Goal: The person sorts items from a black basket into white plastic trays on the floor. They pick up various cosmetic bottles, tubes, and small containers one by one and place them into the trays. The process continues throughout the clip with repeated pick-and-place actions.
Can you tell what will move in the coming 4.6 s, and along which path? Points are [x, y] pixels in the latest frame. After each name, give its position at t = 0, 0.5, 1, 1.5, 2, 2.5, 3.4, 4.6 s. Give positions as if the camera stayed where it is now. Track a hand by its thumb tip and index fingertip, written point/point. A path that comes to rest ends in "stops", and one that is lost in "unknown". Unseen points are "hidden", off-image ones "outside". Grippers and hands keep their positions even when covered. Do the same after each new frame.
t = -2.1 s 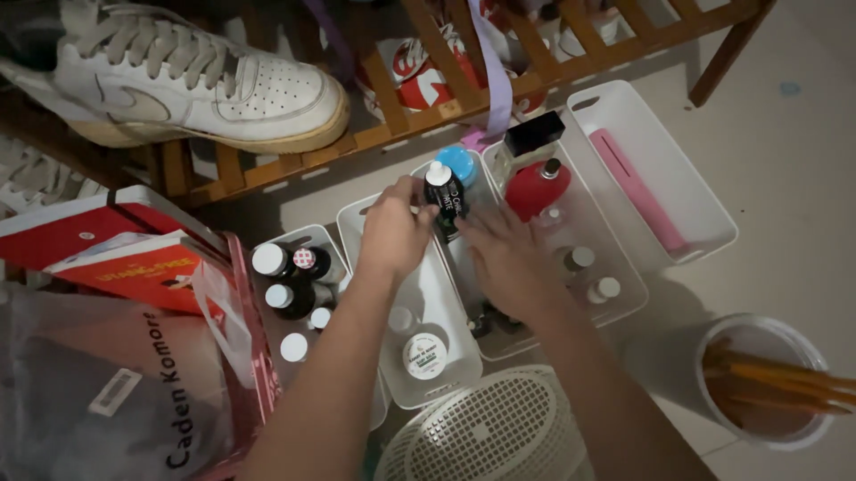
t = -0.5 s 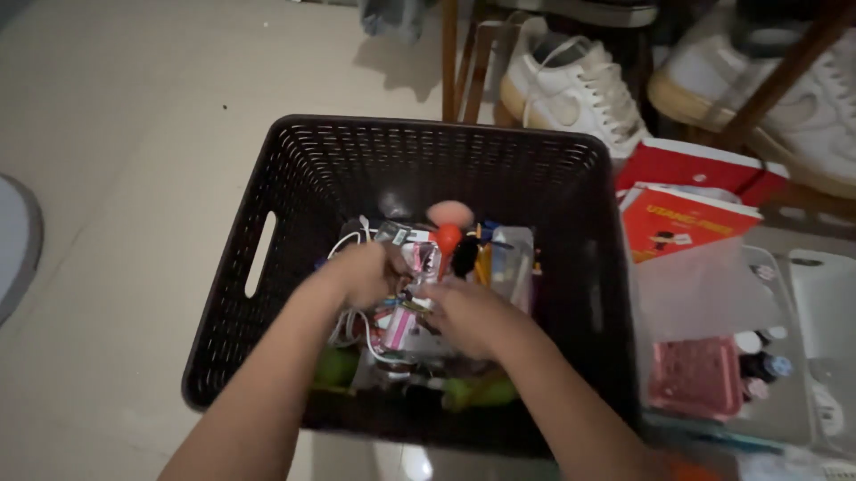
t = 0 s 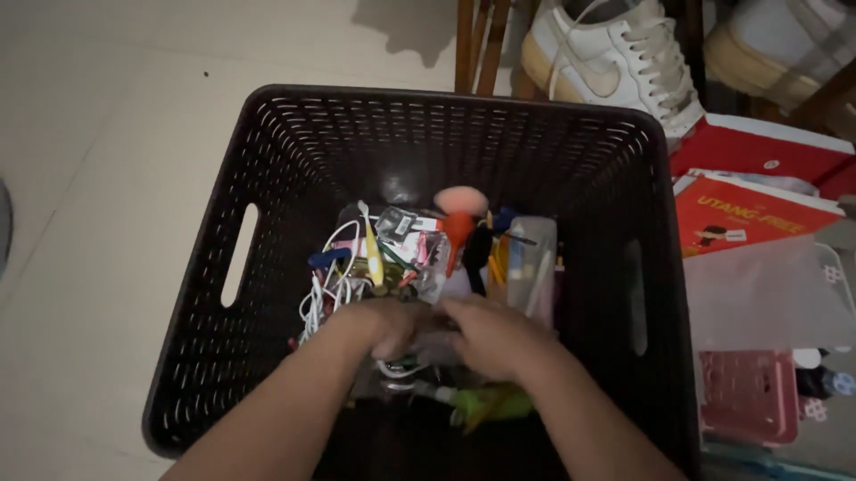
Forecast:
white cable: [332, 287] [373, 318] [416, 286] [506, 220] [462, 251] stops
lilac bottle: hidden hidden hidden [361, 328] [361, 328] [391, 310] [552, 207] outside
clear zip bag with pink stripe: [423, 317] [423, 317] [423, 317] [423, 317] [445, 323] [437, 327] [447, 353] [447, 353]
left hand: [396, 349]/[428, 328] [393, 293]/[360, 223] [416, 264]/[433, 255] [398, 253]/[395, 254] [388, 318]/[415, 265] [384, 301]/[388, 262] [556, 219]/[553, 169] outside
right hand: [452, 344]/[439, 314] [459, 355]/[445, 328] [423, 316]/[462, 247] [551, 210]/[566, 184] [455, 322]/[441, 281] [451, 321]/[439, 283] [563, 233]/[517, 211] outside

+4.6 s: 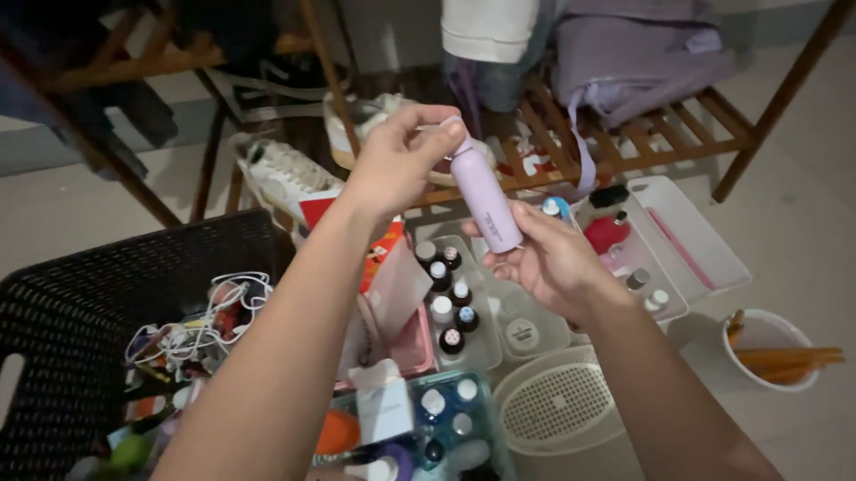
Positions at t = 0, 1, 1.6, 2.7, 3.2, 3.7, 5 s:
lilac bottle: [481, 191] [530, 254] [504, 228] [500, 240] stops
left hand: [458, 127]/[459, 116] [522, 223]/[506, 219] [501, 224]/[500, 210] [492, 244]/[499, 204] [419, 227]/[418, 181] [214, 252]/[215, 225] [214, 425]/[223, 412]
right hand: [522, 204]/[481, 201] [555, 264]/[526, 266] [515, 262]/[511, 248] [524, 274]/[519, 259] [472, 264]/[466, 243] [291, 253]/[287, 231] [226, 372]/[228, 360]

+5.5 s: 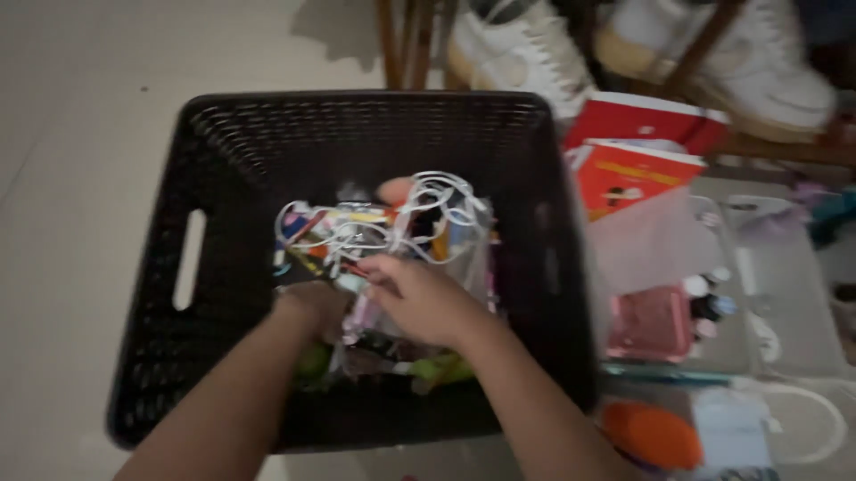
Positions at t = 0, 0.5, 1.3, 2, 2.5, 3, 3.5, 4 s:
lilac bottle: hidden [404, 221] outside outside outside outside [818, 255] [796, 256]
clear zip bag with pink stripe: [366, 318] [392, 315] stops
left hand: [331, 336]/[340, 310] [391, 191]/[387, 162] outside/[778, 95] outside outside outside [768, 254]/[773, 240] [747, 262]/[759, 239]
right hand: [369, 290]/[360, 268] [464, 281]/[468, 211] [696, 294]/[780, 194] [825, 294]/outside outside [837, 302]/[842, 266] [742, 298]/[751, 261] [733, 300]/[737, 267]

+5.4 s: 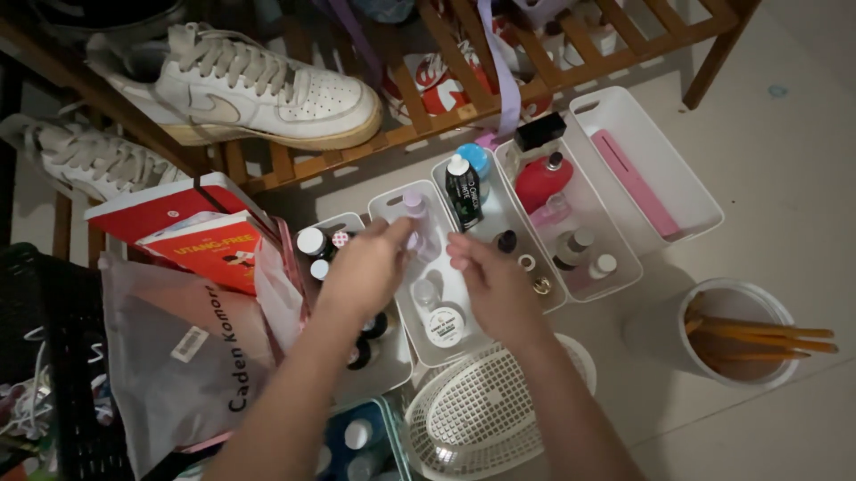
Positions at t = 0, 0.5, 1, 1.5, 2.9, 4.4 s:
lilac bottle: [419, 244] [430, 247] [400, 262] [358, 283] stops
clear zip bag with pink stripe: [48, 474] [48, 474] [48, 474] [48, 474] [96, 435] [118, 446]
left hand: [407, 255]/[412, 224] [419, 251]/[427, 224] [344, 252]/[348, 205] outside [99, 441]/[109, 412] [132, 439]/[140, 427]
right hand: [461, 259]/[453, 236] [449, 273]/[441, 249] [407, 277]/[398, 249] [104, 375]/[84, 344] [116, 440]/[127, 417] [130, 432]/[131, 408]

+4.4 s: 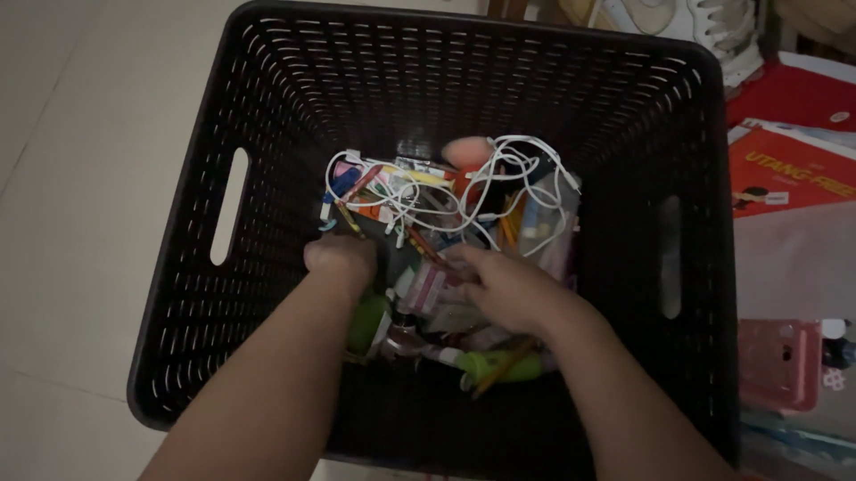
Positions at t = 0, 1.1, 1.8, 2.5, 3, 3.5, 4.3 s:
clear zip bag with pink stripe: [439, 297] hidden [456, 346] stops
left hand: [365, 261]/[362, 248] outside outside outside outside outside outside
right hand: [461, 292]/[445, 257] outside outside outside outside outside outside

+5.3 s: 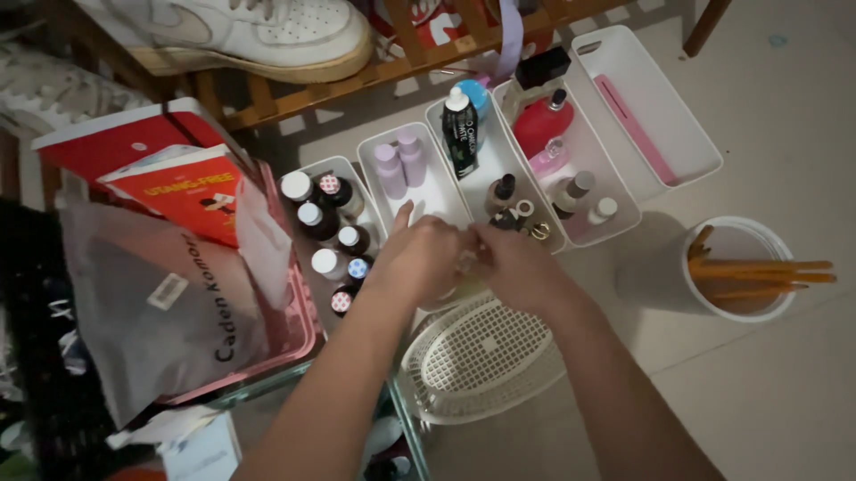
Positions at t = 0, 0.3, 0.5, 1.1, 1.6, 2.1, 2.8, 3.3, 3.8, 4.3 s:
small dropper bottle with yellow label: outside outside outside outside outside outside outside outside outside [314, 241]
clear zip bag with pink stripe: [33, 463] [33, 463] [33, 463] [33, 463] [32, 428] [51, 415] [41, 443] stops
left hand: [459, 277]/[469, 252] [426, 270]/[446, 226] [362, 266]/[388, 207] outside [19, 448]/[43, 395] [94, 431]/[101, 423] outside outside outside [318, 205]/[289, 182]
right hand: [474, 262]/[468, 239] [453, 250]/[436, 221] [396, 236]/[387, 198] outside [49, 416]/[54, 393] [76, 402]/[74, 384] [16, 407]/[15, 363] outside [66, 341]/[83, 238] [371, 262]/[364, 191]

